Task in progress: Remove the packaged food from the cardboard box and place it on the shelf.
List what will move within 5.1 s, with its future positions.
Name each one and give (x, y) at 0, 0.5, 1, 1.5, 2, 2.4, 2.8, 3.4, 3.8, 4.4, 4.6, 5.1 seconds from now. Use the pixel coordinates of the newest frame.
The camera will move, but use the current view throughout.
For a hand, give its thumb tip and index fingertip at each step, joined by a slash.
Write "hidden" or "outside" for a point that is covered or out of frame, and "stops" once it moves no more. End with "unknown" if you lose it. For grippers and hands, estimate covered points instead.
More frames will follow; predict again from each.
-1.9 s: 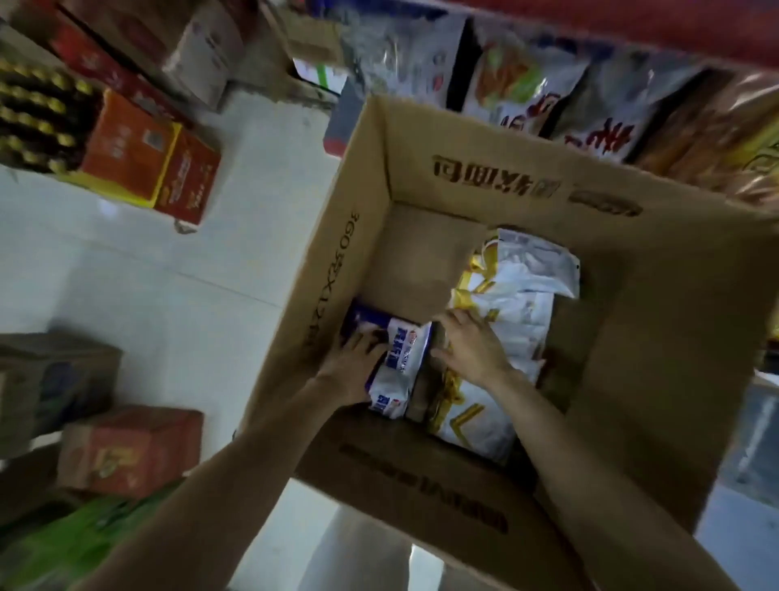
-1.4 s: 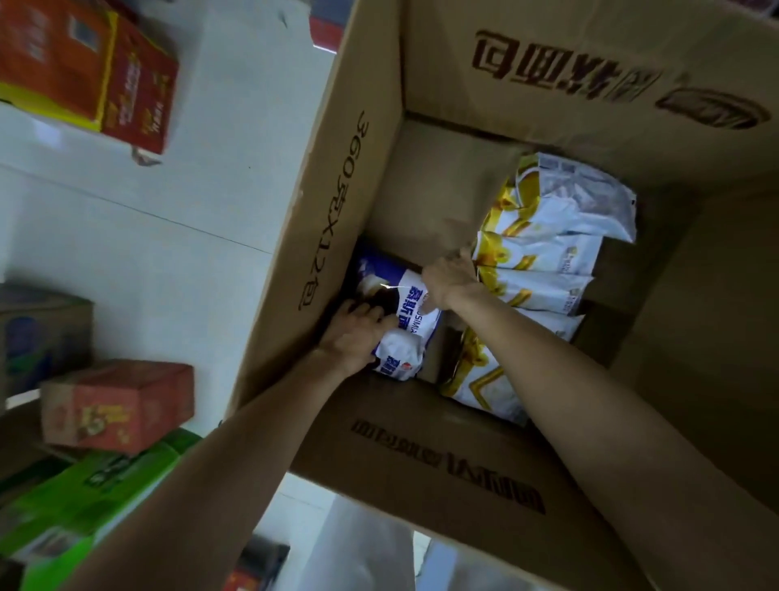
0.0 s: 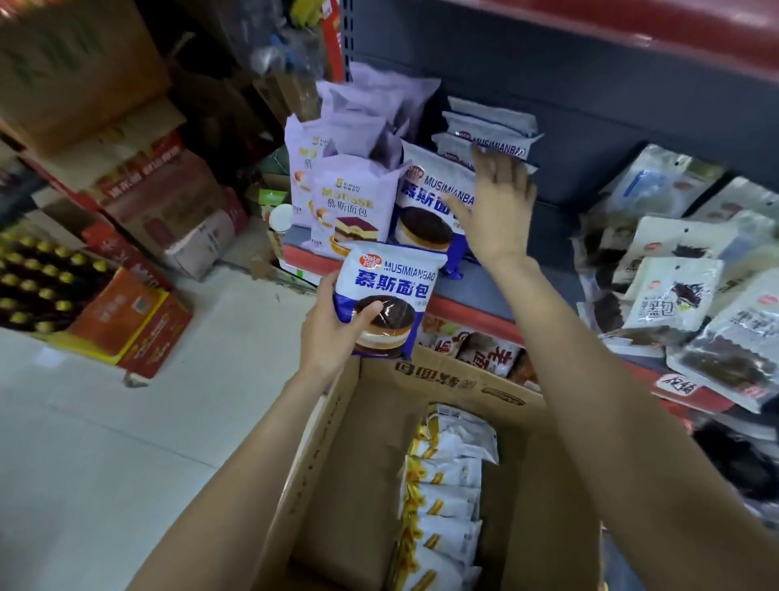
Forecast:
blue and white mousse bread pack: (432, 207) (449, 178) stops
blue and white mousse bread pack: (385, 300) (463, 253) (465, 249) (452, 241) stops
white and yellow toast pack: (460, 426) (460, 426) (460, 426) (460, 426) (460, 426) (463, 426) (462, 413) (518, 430) (628, 450) (603, 197) (602, 184) (666, 224)
white and yellow toast pack: (446, 447) (446, 447) (446, 447) (446, 447) (446, 447) (447, 445) (446, 447) (409, 415) (441, 395) (504, 281) (508, 280) (552, 266)
left hand: (380, 303)/(347, 272) (445, 259)/(426, 225) (423, 254)/(411, 221) (402, 303)/(404, 291) (426, 459)/(420, 434) (432, 450)/(417, 412) (431, 460)/(424, 440) (390, 417)/(379, 407) (410, 410)/(402, 393) (467, 278)/(463, 264) (473, 278)/(464, 264) (506, 290)/(499, 277)
right hand: (448, 197)/(476, 152) (458, 298)/(513, 247) (471, 270)/(492, 241) (497, 365)/(511, 335) (479, 473)/(493, 456) (490, 459)/(491, 432) (481, 428)/(487, 412) (541, 414)/(535, 419) (673, 390)/(662, 410) (628, 135)/(623, 142) (618, 144)/(623, 121) (563, 306)/(626, 263)

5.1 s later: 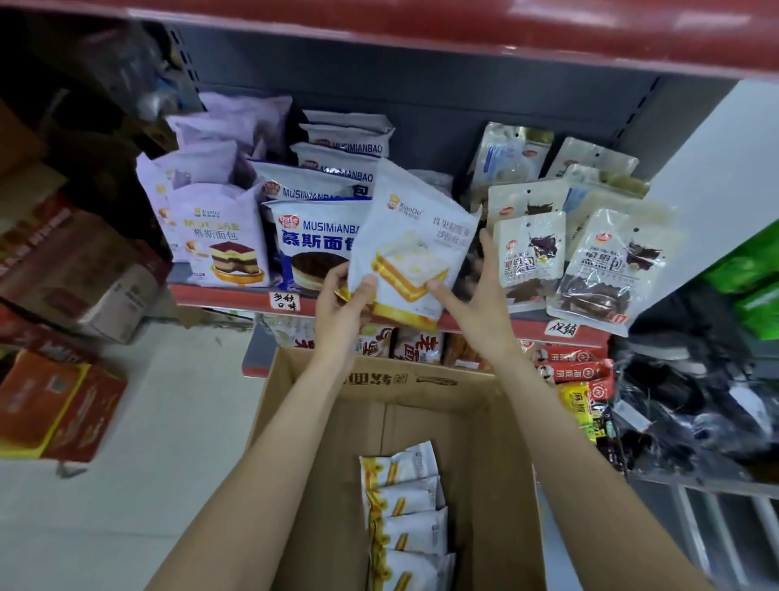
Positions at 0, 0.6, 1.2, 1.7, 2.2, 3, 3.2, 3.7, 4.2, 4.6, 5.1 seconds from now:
white and yellow toast pack: (431, 183) (431, 183) (431, 183) (431, 183) (414, 200) (421, 202) (428, 199) (442, 163) (442, 147) stops
white and yellow toast pack: (411, 247) (422, 212) (428, 227) (442, 261) (433, 258) (433, 259) (433, 260) (438, 233) (427, 218) (425, 235) (425, 235)
left hand: (375, 279)/(366, 268) (354, 275)/(348, 243) (408, 269)/(405, 227) (441, 257)/(442, 213) (443, 252)/(428, 211) (441, 252)/(421, 209) (441, 251)/(421, 208) (440, 238)/(434, 201) (434, 242)/(430, 212) (389, 359)/(395, 357) (371, 465)/(369, 441)
right hand: (428, 282)/(475, 231) (437, 226)/(467, 190) (429, 253)/(471, 198) (504, 206)/(485, 184) (422, 184)/(416, 170) (408, 183)/(400, 175) (406, 160)/(408, 153) (447, 131)/(445, 127) (466, 197)/(452, 177) (440, 396)/(435, 375) (429, 502)/(442, 477)

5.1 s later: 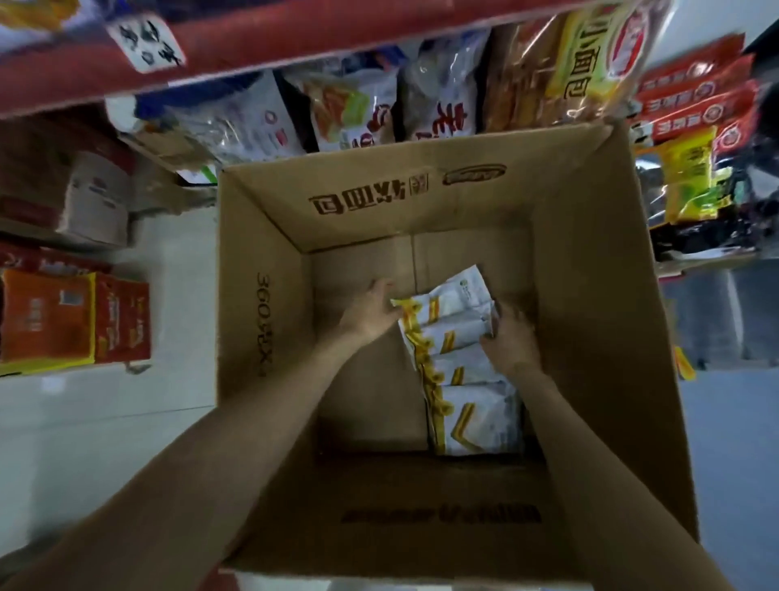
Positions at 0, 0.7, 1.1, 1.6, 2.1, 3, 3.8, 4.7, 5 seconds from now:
white and yellow toast pack: (443, 300) (436, 299) (351, 250) (284, 132) (324, 36) outside outside stops
white and yellow toast pack: (452, 333) (443, 339) (495, 292) (656, 34) outside outside stops
white and yellow toast pack: (463, 368) (463, 368) (463, 368) (463, 368) (463, 368) (463, 368) (463, 368) (460, 336) (387, 274)
white and yellow toast pack: (475, 419) (475, 419) (475, 419) (475, 419) (475, 419) (475, 419) (475, 419) (479, 397) (541, 333)
left hand: (401, 305)/(393, 279) (424, 309)/(410, 300) (321, 268)/(308, 246) (67, 95)/(68, 59) outside outside (417, 312)/(424, 292) (440, 350)/(423, 335) (367, 293)/(346, 270)
right hand: (483, 333)/(497, 302) (464, 340)/(469, 319) (522, 254)/(531, 250) outside unknown

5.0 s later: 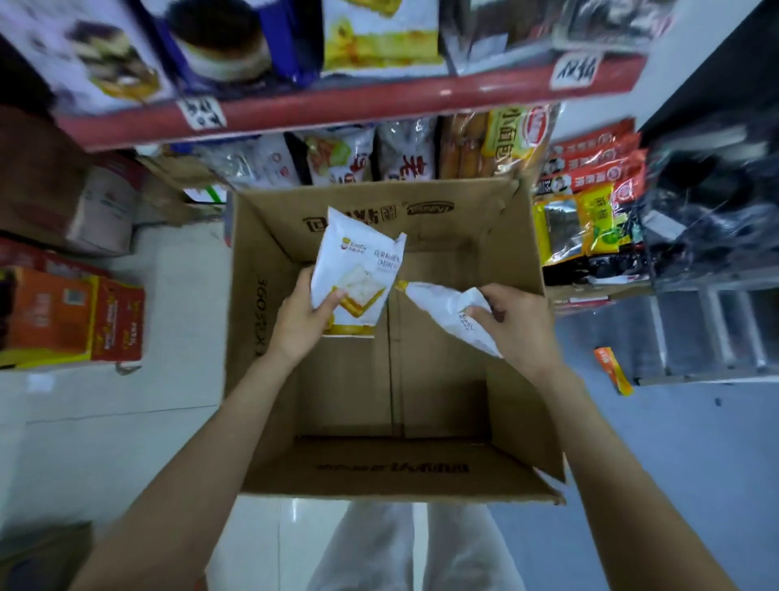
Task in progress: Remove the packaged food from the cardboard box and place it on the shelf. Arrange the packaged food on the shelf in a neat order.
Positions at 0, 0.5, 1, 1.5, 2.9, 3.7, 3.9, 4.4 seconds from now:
white and yellow toast pack: (357, 273) (278, 142) outside outside outside hidden hidden hidden
white and yellow toast pack: (453, 314) (524, 122) (540, 14) (498, 30) outside outside stops
left hand: (343, 288)/(331, 273) (292, 176)/(233, 131) outside (398, 45)/outside (381, 58)/outside unknown
right hand: (474, 307)/(473, 308) outside/(579, 9) outside outside (440, 22)/outside unknown

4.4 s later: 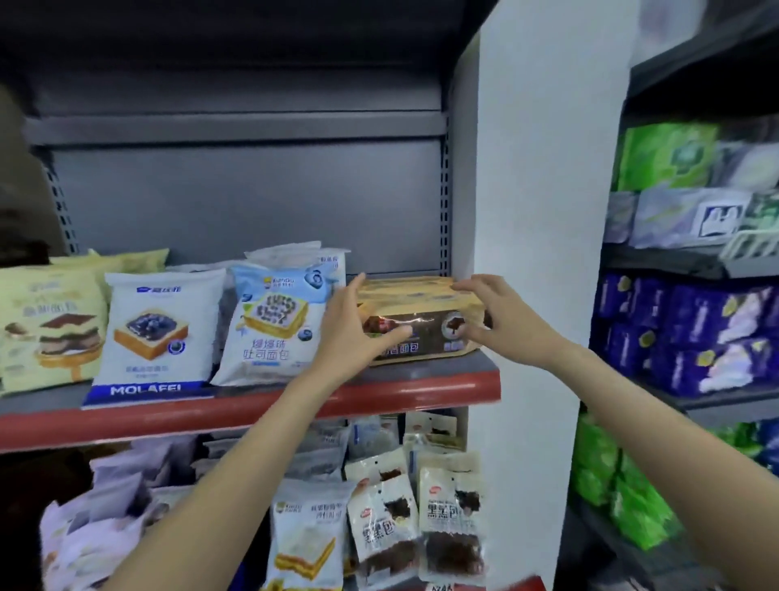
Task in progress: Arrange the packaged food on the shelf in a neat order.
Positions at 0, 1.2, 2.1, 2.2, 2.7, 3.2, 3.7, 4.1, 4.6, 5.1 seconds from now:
left hand: (412, 326)/(364, 271) (442, 334)/(442, 286) (438, 316)/(426, 289) (420, 282)/(417, 276) (392, 288)/(397, 281) (403, 287)/(394, 282) (404, 270)/(378, 253) (404, 343)/(372, 289) (423, 332)/(386, 275) (412, 337)/(370, 279)
right hand: (458, 328)/(452, 285) (449, 288)/(435, 296) (411, 268)/(400, 268) (410, 272)/(396, 271) (410, 279)/(391, 280) (402, 284)/(386, 276) (410, 262)/(392, 262) (435, 331)/(402, 296) (436, 337)/(408, 292) (438, 343)/(412, 288)

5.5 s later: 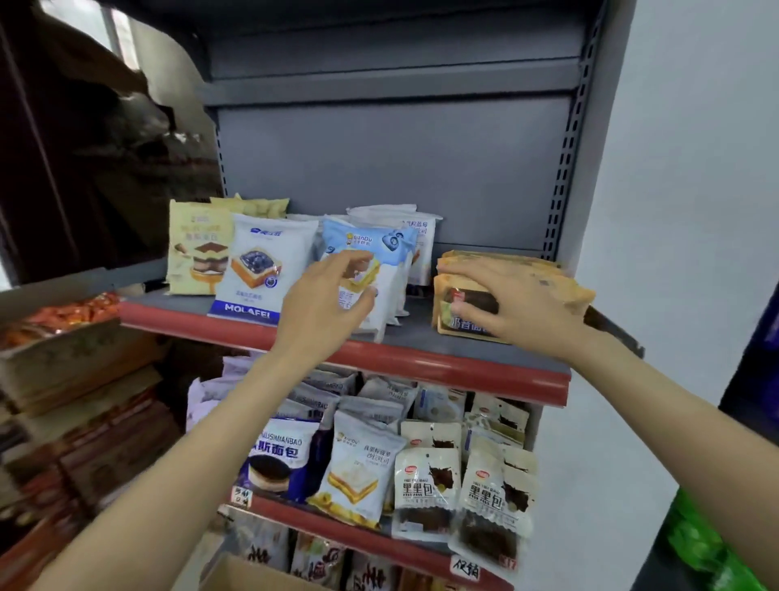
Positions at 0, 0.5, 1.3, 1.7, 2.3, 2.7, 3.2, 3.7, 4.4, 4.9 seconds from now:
light blue blueberry toast pack: (362, 274) (359, 276) (385, 279) (382, 279) (377, 284) (375, 290) stops
white blueberry bread pack: (414, 238) (414, 238) (414, 238) (414, 238) (409, 221) (397, 223) (410, 224) (410, 223) (410, 221) (417, 220)
left hand: (371, 286)/(368, 251) (362, 299)/(340, 243) (387, 306)/(349, 223) (385, 305)/(348, 221) (391, 304)/(392, 229) (391, 308)/(400, 228) (393, 304)/(402, 229) (394, 228)/(397, 216) (388, 220)/(390, 218) (389, 220)/(393, 216)
right hand: (448, 303)/(438, 259) (351, 297)/(385, 246) (378, 267)/(399, 230) (358, 278)/(391, 224) (420, 212)/(414, 206) (397, 219)/(390, 218) (427, 216)/(413, 218) (421, 212)/(421, 215) (423, 202)/(408, 202) (435, 200)/(427, 199)

